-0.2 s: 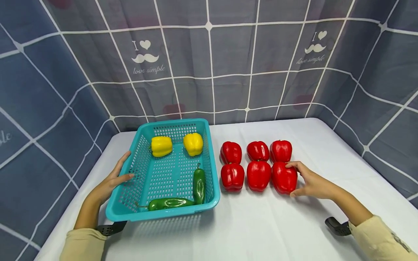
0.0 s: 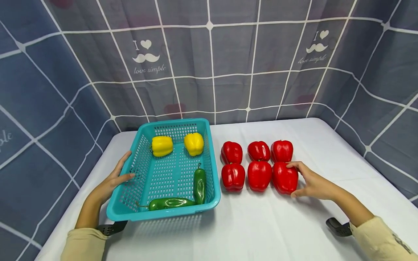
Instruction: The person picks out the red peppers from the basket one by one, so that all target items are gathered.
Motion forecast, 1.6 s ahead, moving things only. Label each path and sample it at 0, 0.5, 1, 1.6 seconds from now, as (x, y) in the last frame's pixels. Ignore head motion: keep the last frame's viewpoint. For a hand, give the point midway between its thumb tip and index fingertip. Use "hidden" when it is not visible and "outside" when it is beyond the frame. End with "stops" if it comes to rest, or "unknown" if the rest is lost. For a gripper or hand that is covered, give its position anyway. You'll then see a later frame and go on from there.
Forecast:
left hand: (128, 164) (128, 164) (127, 163) (122, 148)
right hand: (289, 183) (292, 184) (299, 173) (307, 127)

